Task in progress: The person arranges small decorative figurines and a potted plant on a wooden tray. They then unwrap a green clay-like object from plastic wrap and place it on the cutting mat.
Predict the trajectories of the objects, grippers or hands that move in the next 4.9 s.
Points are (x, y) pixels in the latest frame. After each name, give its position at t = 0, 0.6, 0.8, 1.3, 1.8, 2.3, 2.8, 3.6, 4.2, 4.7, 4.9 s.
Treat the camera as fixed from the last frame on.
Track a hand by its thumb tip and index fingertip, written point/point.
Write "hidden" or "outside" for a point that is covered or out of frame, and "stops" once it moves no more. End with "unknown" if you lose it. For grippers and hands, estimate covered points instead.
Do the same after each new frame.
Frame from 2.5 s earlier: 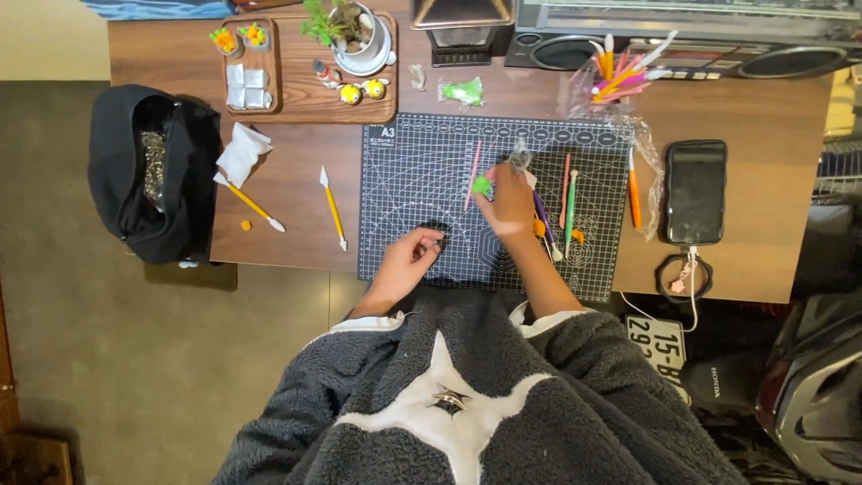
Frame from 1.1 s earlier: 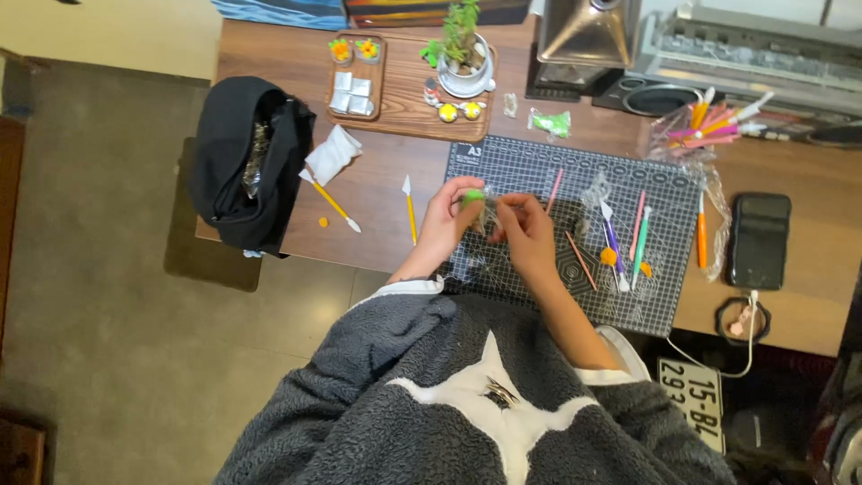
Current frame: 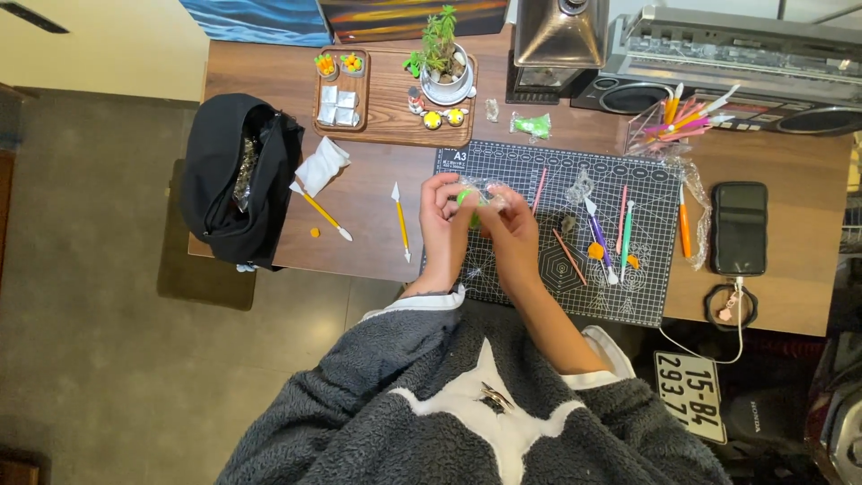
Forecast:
green clay lump: (467, 202) (472, 217) (473, 215) (471, 218) (446, 225) (530, 240) (602, 265) (607, 256) (584, 257) (607, 255) (599, 250)
small clear plastic wrapper: (482, 193) (476, 201) (467, 190) (474, 193) (445, 204) (532, 220) (601, 248) (608, 242) (591, 238) (608, 239) (603, 235)
left hand: (475, 195)/(457, 178) (483, 228)/(471, 192) (476, 220)/(467, 182) (475, 217)/(463, 178) (455, 230)/(451, 194) (542, 247)/(525, 198) (619, 271)/(594, 230) (624, 265)/(606, 221) (596, 253)/(590, 221) (623, 263)/(609, 222) (614, 248)/(595, 217)
right hand: (486, 207)/(486, 194) (490, 207)/(497, 184) (509, 208)/(516, 184) (488, 232)/(490, 227) (587, 230)/(584, 240) (541, 259)/(556, 240) (661, 270)/(666, 260) (633, 262)/(632, 258) (606, 261)/(605, 253) (623, 248)/(628, 242) (618, 252)/(623, 250)

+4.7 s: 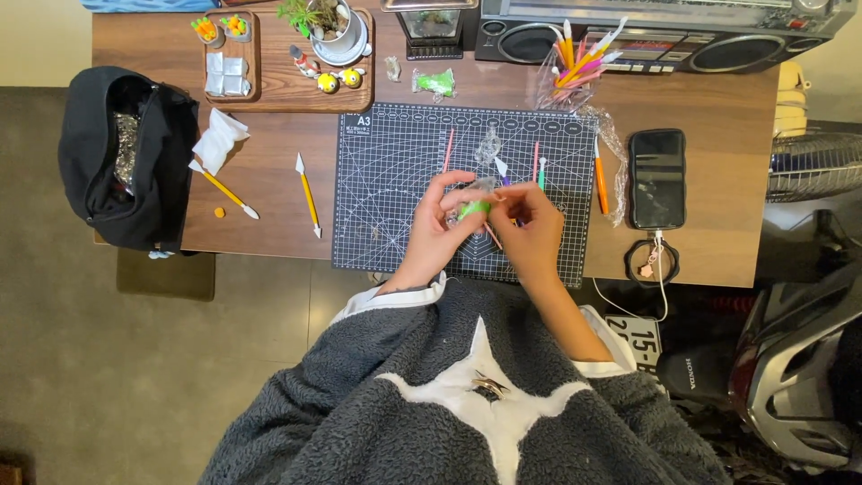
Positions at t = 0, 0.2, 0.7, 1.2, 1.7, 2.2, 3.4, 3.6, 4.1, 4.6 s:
green clay lump: (473, 209) (462, 204) (469, 200) (474, 203) (474, 205) (475, 201) (471, 188) (474, 190) (480, 219) (472, 226)
small clear plastic wrapper: (471, 191) (464, 187) (463, 181) (479, 188) (480, 189) (483, 183) (481, 173) (474, 173) (480, 203) (475, 212)
left hand: (486, 215)/(471, 173) (475, 200)/(457, 168) (464, 199)/(448, 168) (496, 216)/(460, 163) (495, 220)/(466, 165) (494, 213)/(471, 160) (465, 224)/(452, 153) (463, 224)/(454, 156) (487, 233)/(473, 169) (476, 242)/(472, 180)
right hand: (491, 200)/(493, 193) (482, 205)/(484, 202) (474, 209)/(477, 200) (487, 202)/(491, 189) (490, 208)/(510, 188) (493, 205)/(510, 188) (513, 211)/(520, 170) (504, 207)/(516, 172) (495, 215)/(510, 191) (486, 235)/(490, 220)

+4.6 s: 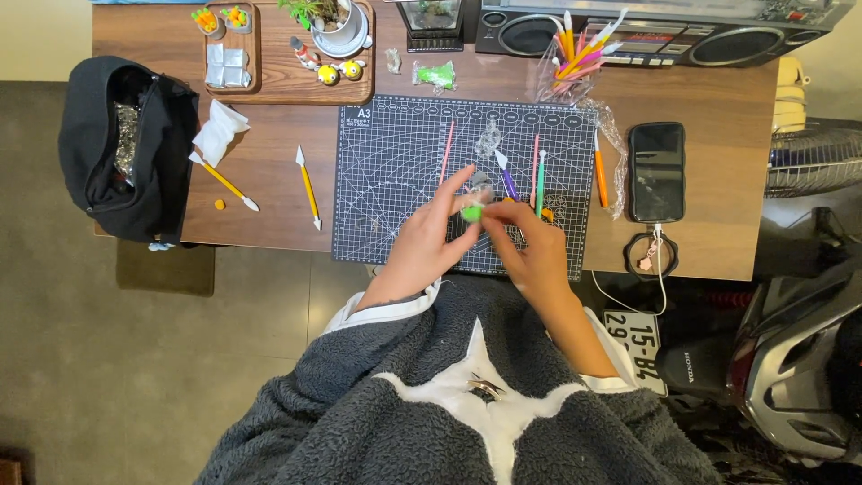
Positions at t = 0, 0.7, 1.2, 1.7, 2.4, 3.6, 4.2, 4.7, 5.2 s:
green clay lump: (471, 213) (465, 216) (456, 218) (467, 208) (477, 202) (461, 196) (471, 201) (475, 207) (469, 221)
left hand: (475, 228)/(472, 166) (475, 219)/(468, 172) (453, 204)/(439, 168) (453, 200)/(444, 156) (477, 229)/(452, 151) (477, 207)/(460, 168) (487, 218)/(478, 182) (487, 213)/(483, 192) (475, 202)/(476, 192)
right hand: (486, 222)/(489, 206) (484, 219)/(507, 186) (494, 210)/(506, 181) (477, 216)/(475, 205) (487, 211)/(493, 203) (484, 213)/(479, 207) (480, 210)/(487, 201) (485, 208)/(489, 205) (471, 214)/(479, 203)

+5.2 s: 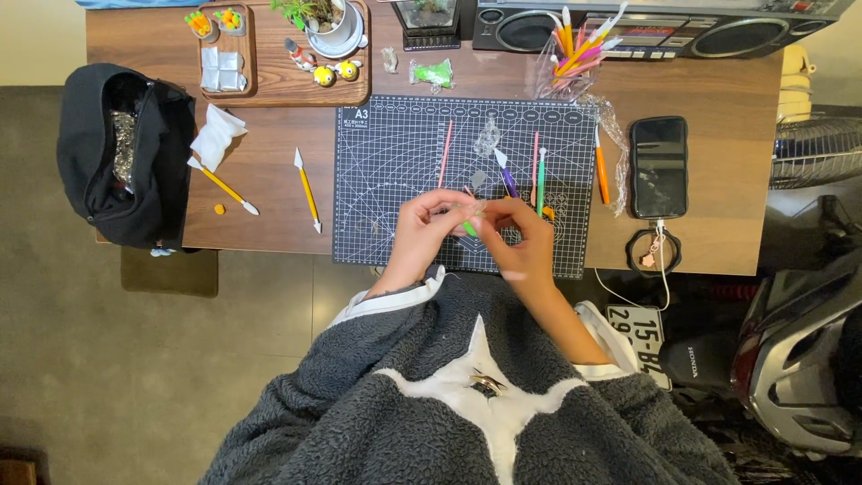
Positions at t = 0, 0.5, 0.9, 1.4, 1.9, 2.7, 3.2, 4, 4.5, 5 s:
green clay lump: (469, 226) (477, 216) (474, 219) (477, 211) (468, 219) (475, 232) (475, 227) (496, 239) (420, 223) (352, 209)
left hand: (474, 207)/(476, 196) (483, 220)/(483, 197) (486, 227)/(485, 201) (466, 202)/(470, 194) (454, 207)/(460, 190) (478, 231)/(468, 193) (470, 227)/(455, 195) (476, 239)/(474, 206) (429, 223)/(430, 213) (395, 216)/(385, 195)
right hand: (471, 219)/(479, 208) (486, 211)/(489, 202) (489, 214)/(485, 208) (473, 220)/(478, 200) (478, 221)/(481, 202) (486, 222)/(487, 205) (474, 227)/(478, 210) (517, 188)/(487, 207) (470, 183)/(477, 215) (411, 160)/(368, 172)

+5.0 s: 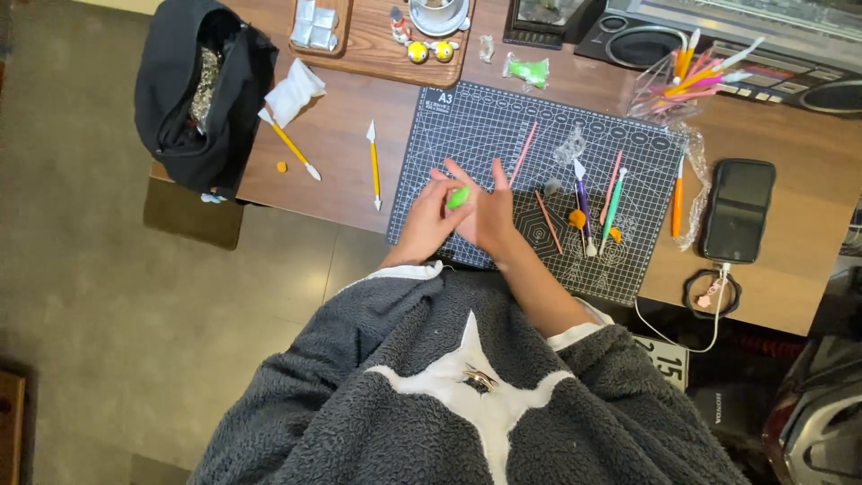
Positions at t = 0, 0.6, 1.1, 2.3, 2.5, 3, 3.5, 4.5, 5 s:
green clay lump: (458, 198) (448, 168) stops
long crumpled clear plastic wrap: (571, 145) (571, 145) (572, 145) (558, 161) (547, 152) (582, 199) (560, 223) (554, 229) (521, 224)
small gray clay piece: (554, 185) (554, 185) hidden hidden hidden (652, 177) hidden hidden (537, 208)
left hand: (471, 210)/(465, 186) (454, 173)/(444, 150) (470, 188)/(472, 173) (496, 146)/(497, 126) (470, 137)/(468, 115) (487, 188)/(503, 182) (568, 208)/(574, 204) (537, 203)/(546, 211) (529, 219)/(549, 199)
right hand: (500, 156)/(447, 159) (541, 188)/(553, 173) (597, 138)/(590, 144) (615, 163)/(601, 166) (625, 159)/(610, 173) (683, 147)/(663, 166) (592, 175)/(588, 172) (580, 180)/(580, 179) (548, 181)/(542, 183)

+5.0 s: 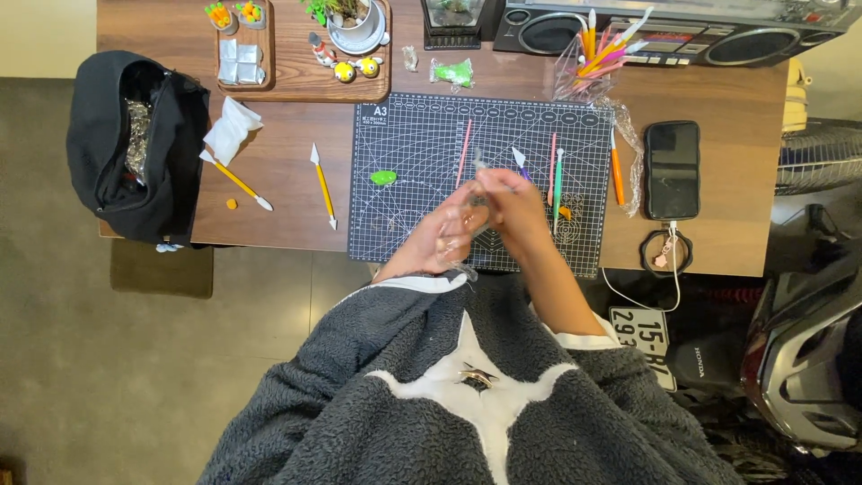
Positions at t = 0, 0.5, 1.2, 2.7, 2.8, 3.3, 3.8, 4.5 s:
long crumpled clear plastic wrap: (465, 218) (445, 206) (455, 202) (474, 172) (471, 186) (473, 187) (475, 177) (474, 192)
small gray clay piece: (477, 201) (528, 173) (469, 196) (467, 187) (471, 187) (478, 170) (479, 155) (473, 171)
left hand: (470, 212)/(484, 190) (443, 193)/(466, 152) (454, 208)/(457, 153) (458, 192)/(470, 141) (460, 192)/(470, 145) (437, 173)/(433, 131) (478, 168)/(474, 145) (469, 179)/(466, 156)
right hand: (481, 173)/(478, 176) (533, 177)/(533, 156) (476, 180)/(462, 189) (473, 178)/(476, 170) (477, 175)/(480, 168) (492, 165)/(499, 155) (492, 168)/(497, 164) (489, 177)/(497, 151)

